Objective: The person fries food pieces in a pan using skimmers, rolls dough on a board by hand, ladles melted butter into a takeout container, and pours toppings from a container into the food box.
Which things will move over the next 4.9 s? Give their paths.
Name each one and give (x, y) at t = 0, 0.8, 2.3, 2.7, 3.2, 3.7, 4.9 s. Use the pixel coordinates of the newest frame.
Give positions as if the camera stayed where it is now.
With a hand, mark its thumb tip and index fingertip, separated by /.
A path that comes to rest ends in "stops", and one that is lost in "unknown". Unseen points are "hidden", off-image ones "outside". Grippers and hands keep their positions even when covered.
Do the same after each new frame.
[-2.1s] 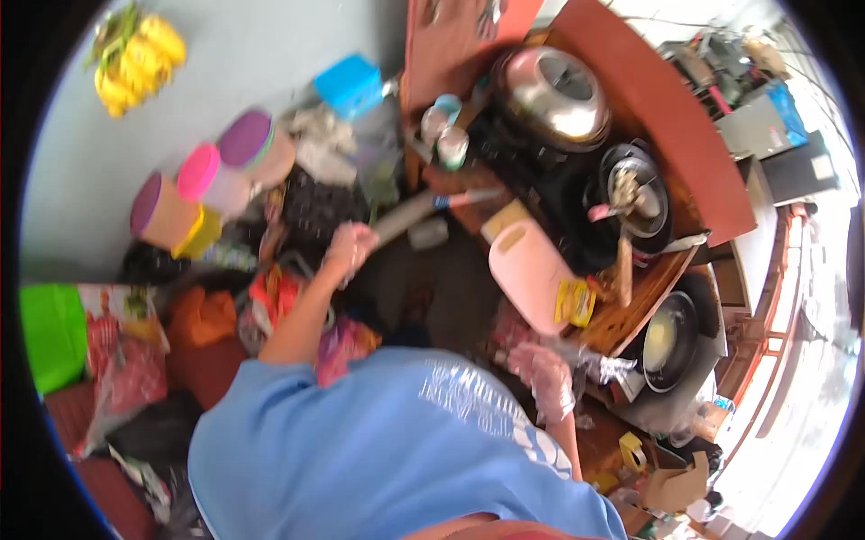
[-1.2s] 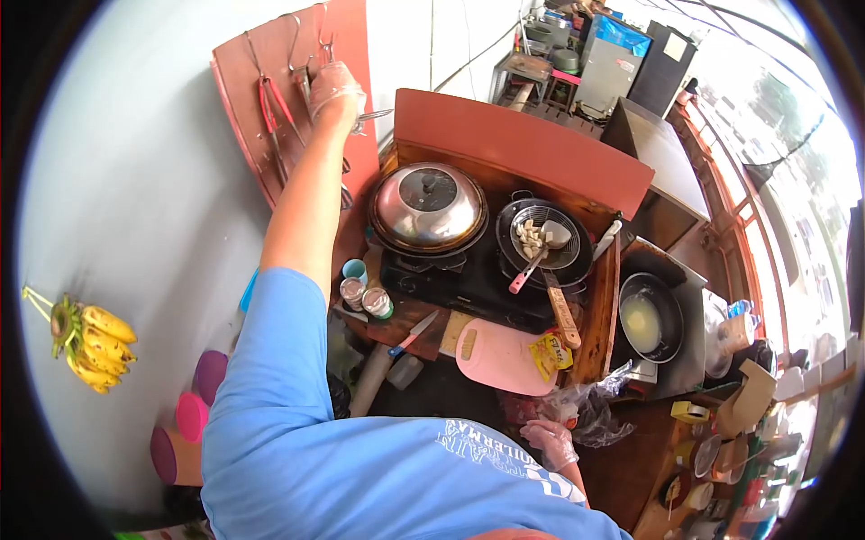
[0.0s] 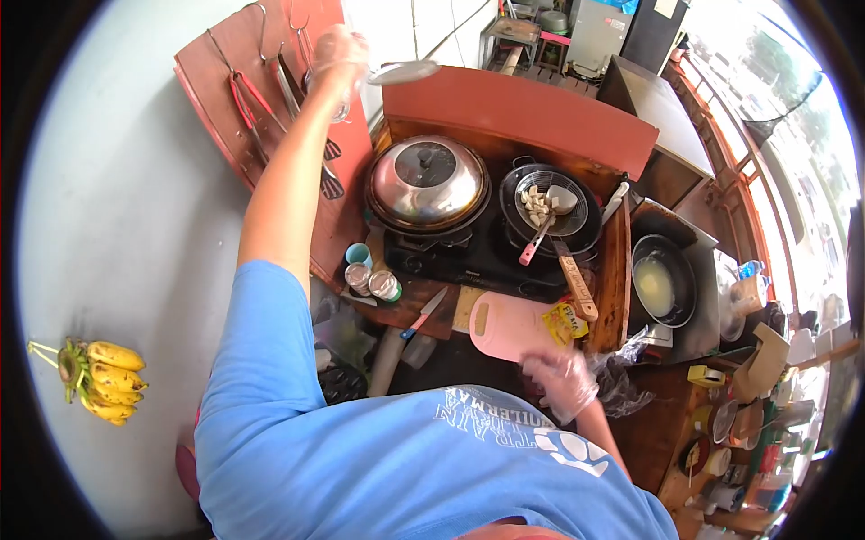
flat wire skimmer: (403, 73) (472, 224) (461, 170) (385, 77) (381, 76) (344, 94) (344, 94)
round mesh strainer with loop handle: (338, 103) (319, 86) (342, 127) (309, 280) (311, 336) (379, 252) (665, 274)
left hand: (365, 40)/(360, 50) (335, 95)/(324, 101) (321, 142)/(316, 151) (301, 307)/(297, 313) (303, 356)/(302, 364) (356, 265)/(348, 270) (651, 265)/(646, 258)
right hand: (532, 361)/(528, 360) (462, 155)/(468, 168) (434, 122)/(425, 112) (339, 43)/(329, 41) (317, 51)/(335, 47) (390, 195)/(387, 164) (678, 448)/(678, 444)

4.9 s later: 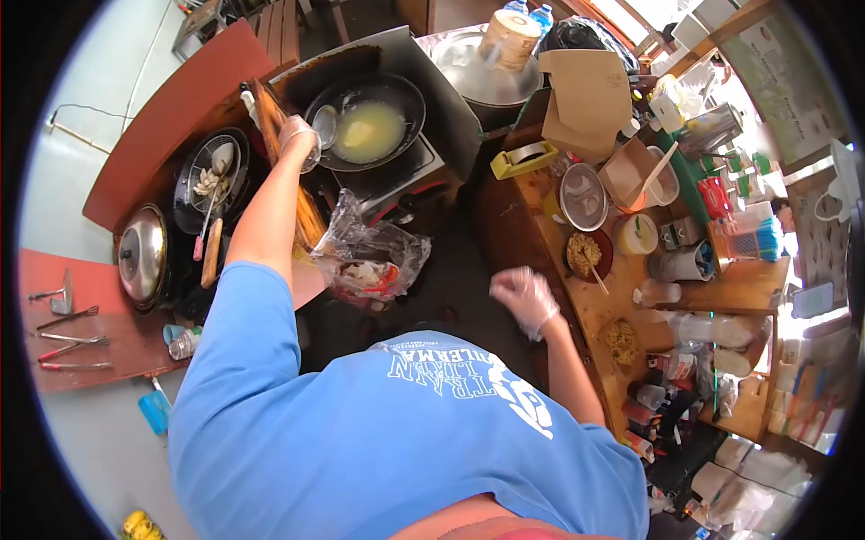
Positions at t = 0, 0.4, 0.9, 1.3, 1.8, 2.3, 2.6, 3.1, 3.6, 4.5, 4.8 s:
round mesh strainer with loop handle: (324, 126) (354, 130) (391, 120) (397, 118) (398, 113) (561, 200) (633, 333) (644, 366) (653, 350) (114, 322) (57, 281)
cooked egg: (357, 134) (364, 130) (395, 122) (401, 122) (408, 116) (582, 214) (650, 351) (653, 378) (644, 382) hidden hidden
left hand: (306, 133)/(301, 130) (334, 140)/(332, 143) (369, 133)/(373, 133) (376, 130)/(379, 131) (373, 130)/(380, 133) (522, 235)/(520, 220) (615, 353)/(610, 345) (637, 373)/(640, 366) (637, 360)/(642, 355) (126, 422)/(104, 422) (186, 459)/(177, 461)
right hand: (495, 291)/(498, 282) (498, 354)/(502, 353) (471, 391)/(475, 391) (483, 409)/(485, 408) (546, 440)/(547, 439) (540, 437)/(539, 436) (541, 437)/(537, 437) (500, 471)/(502, 468) (593, 431)/(592, 430) (96, 337)/(98, 323) (45, 284)/(46, 279)

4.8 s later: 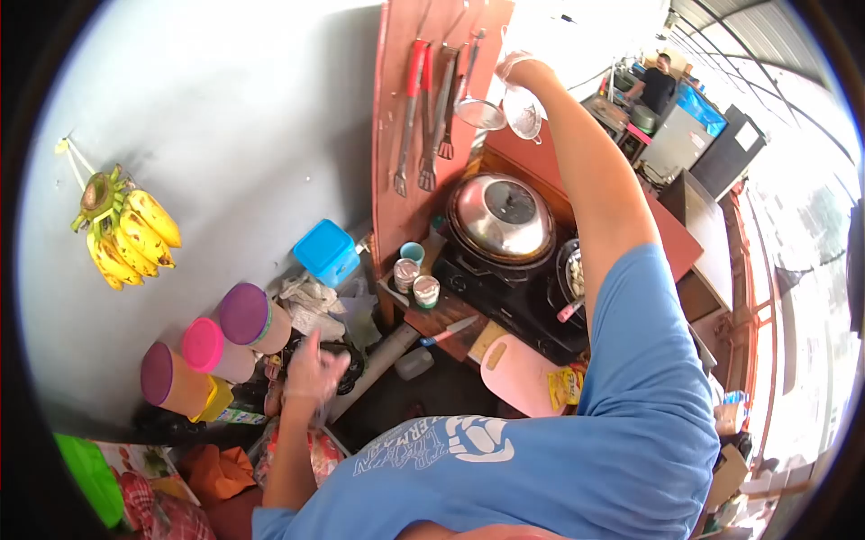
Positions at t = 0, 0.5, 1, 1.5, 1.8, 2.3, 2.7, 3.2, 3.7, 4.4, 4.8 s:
round mesh strainer with loop handle: (522, 112) (504, 113) (517, 111) (488, 113) stops
translucent plastic topping container: (232, 359) (232, 359) (232, 359) (232, 359) (232, 359) (243, 367) (234, 371) (287, 394) (473, 386) outside outside
round pink lid: (201, 343) (201, 343) (201, 343) (201, 343) (201, 343) (212, 342) (202, 339) (251, 395) (472, 377) outside outside
left hand: (347, 364)/(316, 332) (321, 421)/(296, 400) (216, 344)/(179, 325) (221, 343)/(186, 319) (222, 340)/(192, 312) (228, 348)/(203, 315) (225, 336)/(207, 332) (281, 406)/(266, 408) (460, 421)/(498, 369) outside outside
right hand: (513, 85)/(513, 83) (493, 73)/(495, 77) (490, 88)/(509, 82) (293, 348)/(293, 335) (271, 360)/(265, 348) (276, 369)/(271, 358) (254, 351)/(240, 364) (297, 362)/(276, 371) (508, 379)/(484, 367) outside outside

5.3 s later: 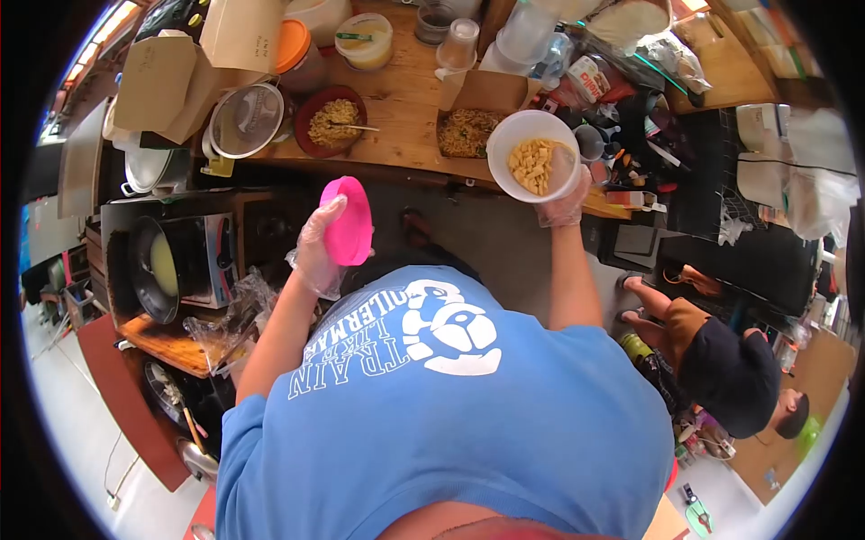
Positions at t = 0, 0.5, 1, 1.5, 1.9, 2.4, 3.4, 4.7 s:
translucent plastic topping container: (535, 158) (506, 140) (504, 135) (512, 135) (518, 140) (527, 144) (525, 156) outside
round pink lid: (347, 220) (324, 245) (304, 266) (300, 259) (307, 241) (324, 224) (321, 231) outside
left hand: (337, 199)/(358, 199) (324, 234)/(324, 202) (303, 255)/(303, 220) (300, 247)/(301, 211) (307, 231)/(309, 193) (331, 213)/(328, 175) (342, 225)/(317, 168) outside
right hand: (573, 161)/(551, 142) (548, 140)/(538, 124) (542, 135)/(537, 121) (553, 135)/(543, 123) (559, 142)/(549, 129) (572, 157)/(558, 142) (503, 194)/(540, 161) (334, 524)/(352, 518)

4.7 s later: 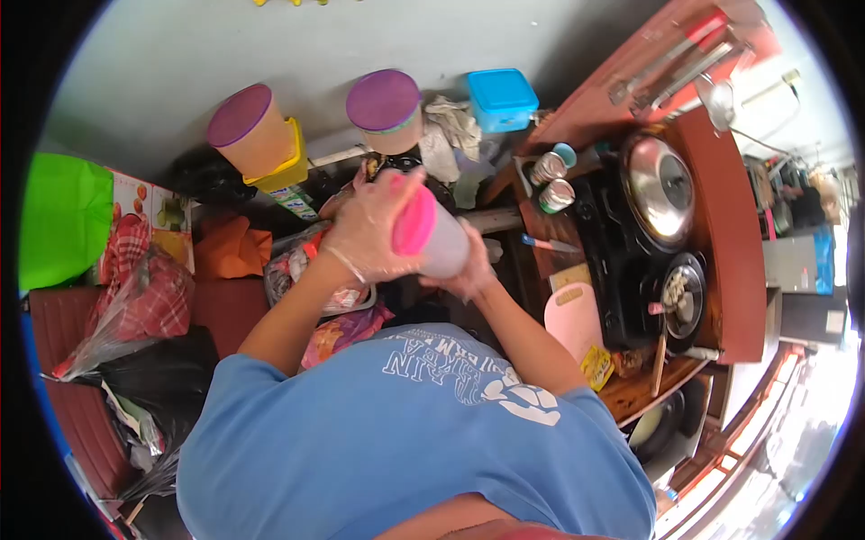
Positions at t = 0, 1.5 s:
translucent plastic topping container: (442, 243) (429, 141)
round pink lid: (411, 220) (410, 104)
gray crumpled cloth: (456, 126) (596, 307)
left hand: (417, 254)/(419, 169) (567, 267)/(577, 265)
right hand: (466, 217)/(430, 223) (573, 323)/(581, 318)

